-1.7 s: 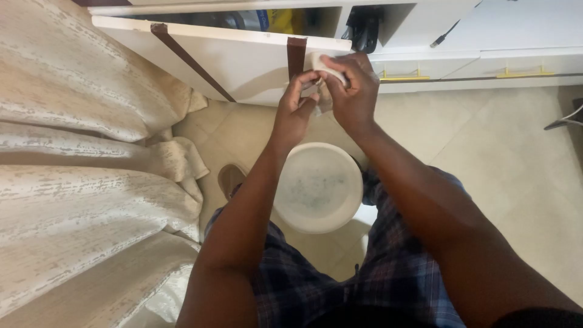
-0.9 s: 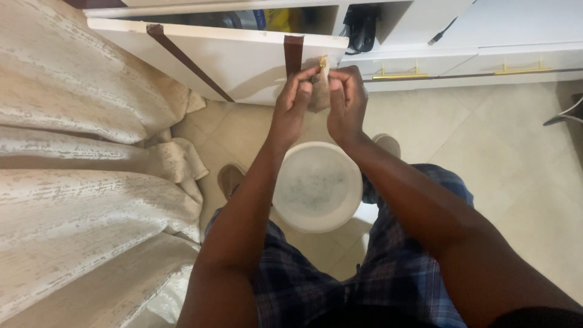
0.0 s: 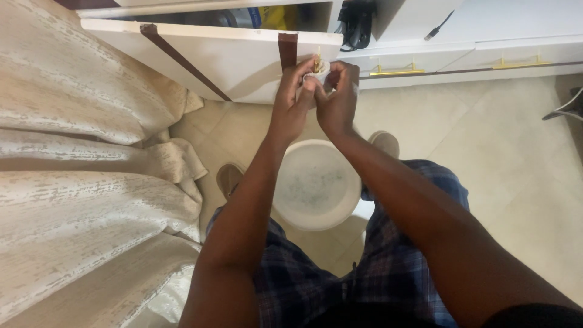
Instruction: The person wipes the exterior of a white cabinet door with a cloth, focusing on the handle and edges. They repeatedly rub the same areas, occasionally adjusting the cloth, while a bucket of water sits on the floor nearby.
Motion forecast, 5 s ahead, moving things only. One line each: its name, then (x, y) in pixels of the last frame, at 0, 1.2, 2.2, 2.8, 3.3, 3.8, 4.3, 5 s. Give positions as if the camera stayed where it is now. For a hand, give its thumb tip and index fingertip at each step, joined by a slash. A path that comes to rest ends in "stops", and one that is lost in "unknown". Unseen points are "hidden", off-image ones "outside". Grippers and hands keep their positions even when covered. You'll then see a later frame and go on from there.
white cleaning cloth: (320, 75) (319, 92) (323, 76) (325, 73) (340, 66) (331, 68) (334, 70) (335, 54)
left hand: (311, 81)/(314, 59) (309, 81)/(316, 61) (311, 81)/(313, 61) (315, 84)/(313, 65) (314, 86)/(312, 68) (311, 84)/(311, 65) (314, 89)/(313, 63) (319, 91)/(314, 62)
right hand: (310, 78)/(330, 69) (320, 87)/(322, 81) (333, 68)/(338, 60) (332, 61)/(343, 59) (370, 36)/(373, 34) (351, 44)/(351, 39) (347, 57)/(353, 38) (342, 45)/(354, 27)

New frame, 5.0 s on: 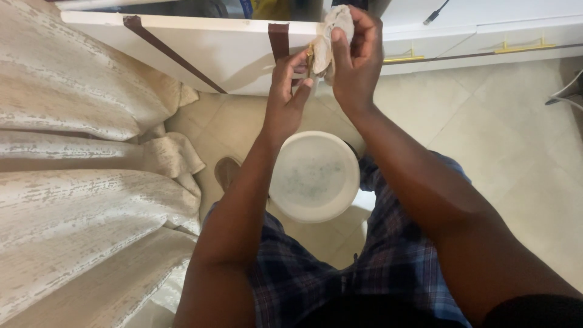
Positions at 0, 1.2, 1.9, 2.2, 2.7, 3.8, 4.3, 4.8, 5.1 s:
white cleaning cloth: (330, 42) (322, 48) (329, 47) (330, 55) (310, 67) (315, 59) (317, 76) (322, 60) (319, 61)
right hand: (336, 32)/(349, 11) (322, 25)/(332, 18) (342, 19)/(350, 15) (356, 39)/(362, 35) (322, 59)/(328, 48) (320, 48)/(333, 39) (324, 58)/(335, 59) (327, 49)/(337, 37) (315, 62)/(315, 44)

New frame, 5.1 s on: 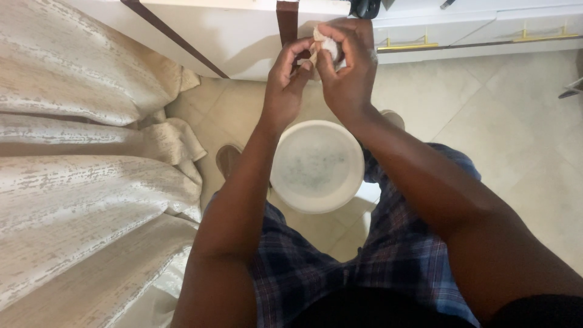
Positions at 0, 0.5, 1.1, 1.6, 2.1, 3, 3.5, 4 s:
white cleaning cloth: (326, 47) (323, 58) (324, 60) (322, 63) (322, 64) (322, 63) (324, 68) (324, 62)
right hand: (322, 49)/(323, 29) (329, 40)/(335, 31) (327, 32)/(334, 28) (325, 30)/(333, 34) (330, 32)/(332, 36) (324, 32)/(336, 35) (327, 41)/(335, 41) (326, 35)/(332, 35)

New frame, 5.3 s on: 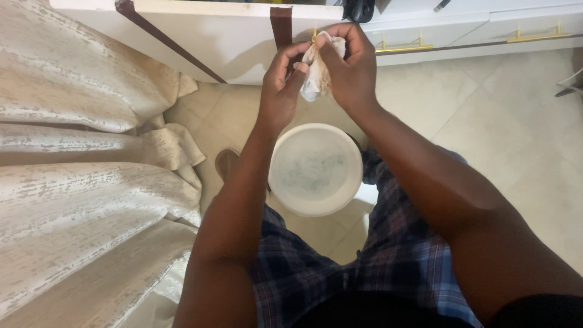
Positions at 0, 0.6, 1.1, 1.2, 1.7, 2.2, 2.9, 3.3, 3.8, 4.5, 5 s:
white cleaning cloth: (318, 67) (313, 70) (316, 73) (316, 73) (318, 74) (316, 73) (318, 55) (314, 51) (319, 59) stops
right hand: (319, 39)/(325, 39) (317, 31)/(317, 42) (326, 29)/(324, 47) (321, 29)/(321, 45) (320, 47)/(322, 47) (319, 30)/(323, 47) (326, 49)/(331, 24) (313, 33)/(325, 28) (340, 44)/(329, 28) (324, 35)/(328, 32) (326, 34)/(326, 30)

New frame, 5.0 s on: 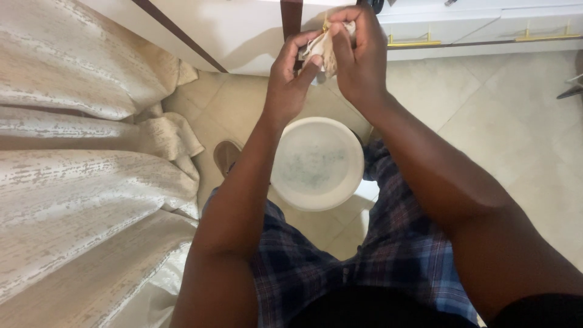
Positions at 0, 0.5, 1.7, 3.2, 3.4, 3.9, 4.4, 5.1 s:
white cleaning cloth: (323, 49) (329, 56) (320, 45) (314, 47) (313, 47) (315, 52) (311, 62) (315, 62)
white cabinet door with brown stripes and gold handle: (231, 26) (233, 26) (229, 26) (218, 28) (219, 26) stops
left hand: (321, 57)/(318, 35) (320, 55)/(319, 35) (317, 55)/(316, 34) (305, 54)/(305, 39) (309, 60)/(306, 38) (311, 65)/(312, 35) (312, 66)/(310, 34) (312, 67)/(314, 38)
right hand: (336, 25)/(336, 20) (344, 32)/(343, 28) (328, 27)/(336, 21) (316, 41)/(327, 29) (313, 43)/(327, 30) (311, 52)/(325, 35) (309, 66)/(318, 53) (326, 63)/(334, 48)

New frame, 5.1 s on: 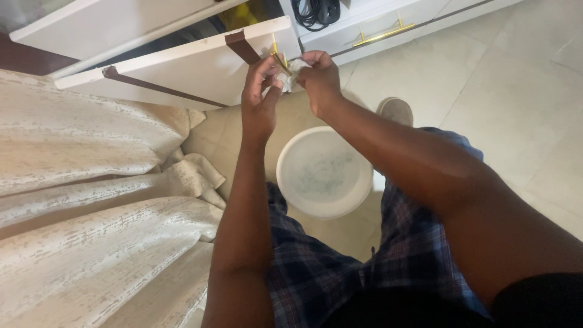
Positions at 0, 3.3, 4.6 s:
white cleaning cloth: (290, 75) (267, 72) (232, 85)
white cabinet door with brown stripes and gold handle: (189, 74) (213, 115) (231, 94)
left hand: (280, 84)/(273, 58) (249, 69)/(251, 76) (211, 79)/(214, 97)
right hand: (300, 72)/(304, 56) (272, 71)/(266, 59) (277, 81)/(262, 64)

